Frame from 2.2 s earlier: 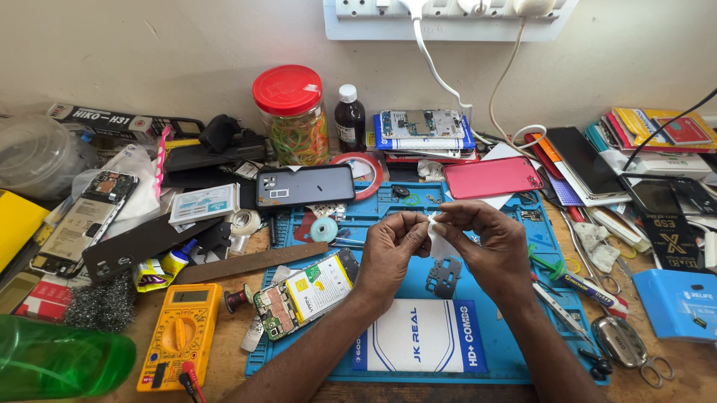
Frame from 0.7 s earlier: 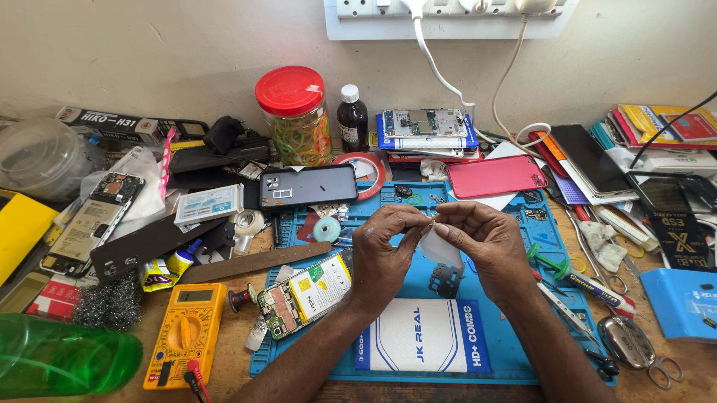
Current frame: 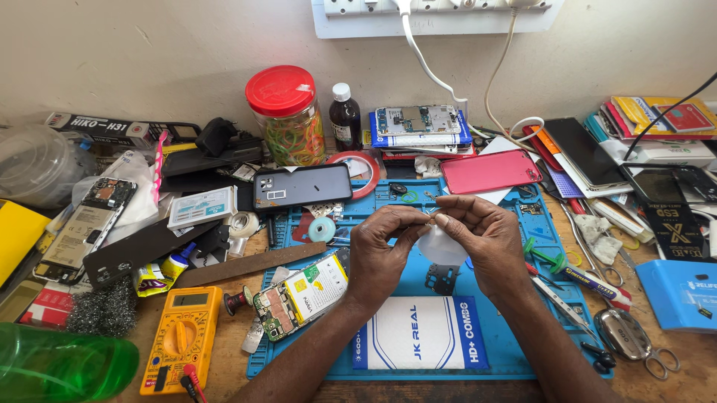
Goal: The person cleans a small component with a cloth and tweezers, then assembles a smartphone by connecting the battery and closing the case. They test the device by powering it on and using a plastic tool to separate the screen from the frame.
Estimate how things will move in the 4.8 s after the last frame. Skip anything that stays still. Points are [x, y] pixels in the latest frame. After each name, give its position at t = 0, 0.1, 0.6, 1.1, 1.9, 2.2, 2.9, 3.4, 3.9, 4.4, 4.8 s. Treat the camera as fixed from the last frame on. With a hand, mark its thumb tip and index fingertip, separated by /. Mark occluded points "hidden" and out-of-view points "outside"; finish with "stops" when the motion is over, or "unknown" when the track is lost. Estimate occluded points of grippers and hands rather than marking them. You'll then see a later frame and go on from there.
white cleaning cloth: [440, 244] [440, 243] [440, 241] [437, 242] [433, 239] [450, 215] [429, 241] [430, 240] [430, 239] [440, 229] [428, 227]
left hand: [427, 230]/[428, 220] [424, 229]/[426, 220] [422, 228]/[422, 221] [427, 233]/[425, 223] [418, 223]/[414, 219] [414, 219]/[408, 217] [420, 223]/[415, 218] [418, 221]/[414, 216] [420, 223]/[416, 218] [417, 221]/[414, 217] [414, 217]/[409, 215]
right hand: [440, 221]/[439, 202] [441, 219]/[439, 201] [445, 219]/[446, 200] [443, 216]/[442, 201] [432, 226]/[431, 213] [462, 207]/[468, 191] [432, 227]/[429, 215] [435, 223]/[429, 211] [432, 227]/[431, 209] [453, 209]/[452, 192] [443, 224]/[432, 211]

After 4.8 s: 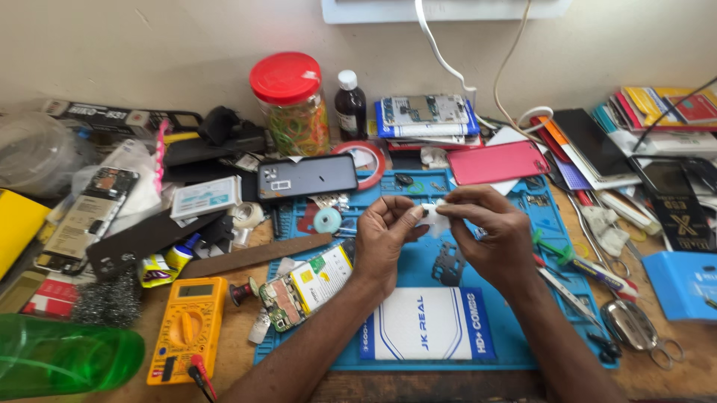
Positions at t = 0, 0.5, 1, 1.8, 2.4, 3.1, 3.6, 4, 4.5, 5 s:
white cleaning cloth: [434, 219] [435, 221] [442, 228] [464, 246] [472, 249] stops
long metal tweezers: [566, 294] [566, 294] [566, 294] [566, 282] [531, 307] stops
left hand: [419, 210]/[414, 208] [415, 209]/[411, 203] [420, 218]/[415, 212] [452, 231]/[449, 225] [461, 237]/[457, 231] [466, 238]/[460, 233] stops
right hand: [449, 217]/[439, 204] [562, 247]/[561, 234] [570, 313]/[571, 288] [534, 273]/[546, 256] [493, 272]/[498, 254] stops

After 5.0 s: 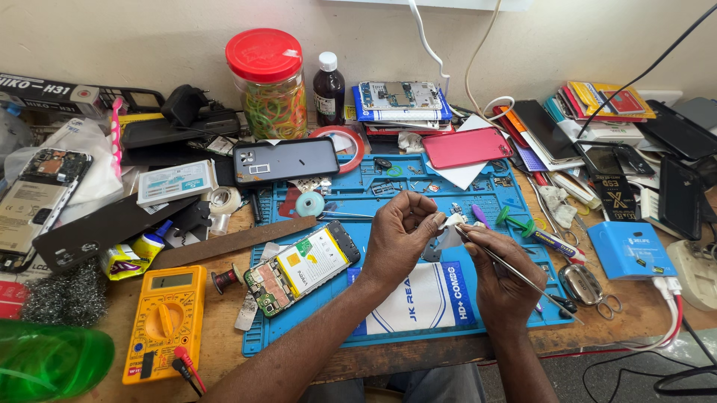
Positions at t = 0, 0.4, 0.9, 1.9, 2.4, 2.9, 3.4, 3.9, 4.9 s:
long metal tweezers: [513, 270] [516, 270] [528, 264] [506, 256] [503, 257] [504, 257] [487, 282] [494, 272] [493, 253]
right hand: [466, 247]/[472, 232] [466, 246]/[473, 232] [482, 241]/[487, 228] [466, 239]/[469, 224] [462, 242]/[466, 226] [465, 241]/[470, 224] [459, 236]/[468, 219] [455, 226]/[464, 218] [449, 222]/[459, 212]

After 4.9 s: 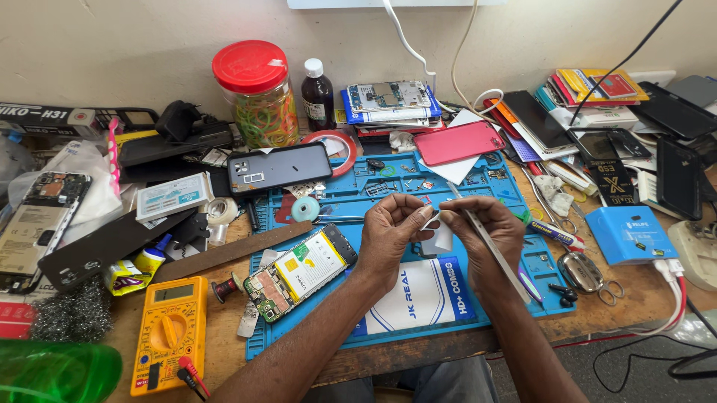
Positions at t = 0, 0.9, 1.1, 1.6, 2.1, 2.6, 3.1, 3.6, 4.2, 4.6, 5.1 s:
white cleaning cloth: [438, 233] [522, 190] [522, 197] [527, 194] stops
tiny dark phone component: hidden [403, 179] [418, 190] [455, 217] [493, 244] [488, 263] [488, 255] [480, 262] [477, 261] hidden hidden
long metal tweezers: [491, 245] [572, 213] [570, 212] [564, 211] [558, 210] stops
opened smartphone with yellow-edged battery: [301, 272] [301, 272] [301, 272] [301, 272] [301, 272] [310, 269] [385, 263] [418, 317] [402, 287] stops
blue and white JK REAL box: [412, 296] [412, 296] [412, 296] [412, 296] [412, 296] [412, 296] [417, 314] [417, 299] [413, 291] stops
left hand: [429, 211]/[426, 209] [400, 191]/[397, 184] [386, 187]/[384, 178] [438, 226]/[441, 215] [469, 244]/[467, 214] [314, 293]/[300, 227] [374, 285]/[365, 220] [418, 347]/[408, 287] [349, 304]/[343, 259] [345, 316]/[341, 289] [354, 322]/[360, 303]
right hand: [446, 217]/[455, 206] [545, 187]/[548, 174] [558, 203]/[577, 220] [549, 222]/[552, 206] [499, 248]/[504, 242] [496, 265]/[497, 261] [498, 259]/[497, 252] [491, 265]/[488, 257] [483, 261]/[482, 250] [378, 282]/[368, 273] [383, 291]/[363, 284]

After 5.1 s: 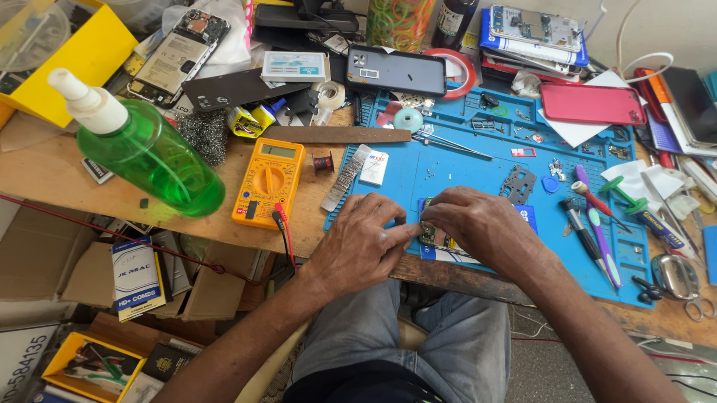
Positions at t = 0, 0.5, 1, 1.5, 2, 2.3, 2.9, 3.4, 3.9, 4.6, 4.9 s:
left hand: [405, 245]/[417, 230] [405, 246]/[421, 230] [409, 245]/[423, 230] [413, 229]/[425, 213] [411, 231]/[425, 216] [411, 229]/[424, 213] [402, 237]/[422, 220] [397, 226]/[424, 214] [400, 223]/[425, 215] [392, 216]/[415, 207] [396, 216]/[418, 212]
right hand: [441, 229]/[424, 215] [450, 243]/[438, 226] [455, 244]/[438, 221] [440, 252]/[438, 221] [440, 250]/[440, 218] [435, 251]/[434, 222] [430, 253]/[433, 225] [429, 257]/[429, 219] [455, 264]/[455, 212] [448, 251]/[432, 221] [446, 250]/[430, 221]

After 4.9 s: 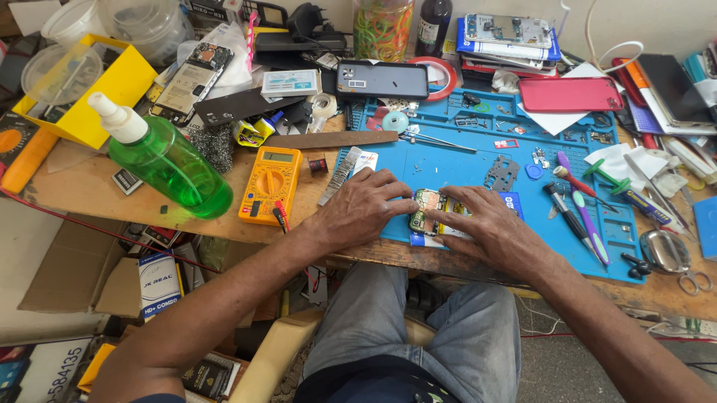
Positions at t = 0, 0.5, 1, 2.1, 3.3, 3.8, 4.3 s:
opened smartphone with yellow-edged battery: [459, 216] [488, 226] [476, 188] [467, 213] [478, 222] stops
left hand: [393, 212]/[414, 207] [446, 202]/[453, 183] [464, 147]/[462, 140] [434, 214]/[440, 189] [444, 219]/[445, 207] stops
right hand: [443, 241]/[426, 215] [490, 218]/[459, 201] [478, 210]/[477, 177] [481, 229]/[482, 210] [461, 214]/[469, 209] [465, 209]/[472, 206] [465, 207]/[471, 206]

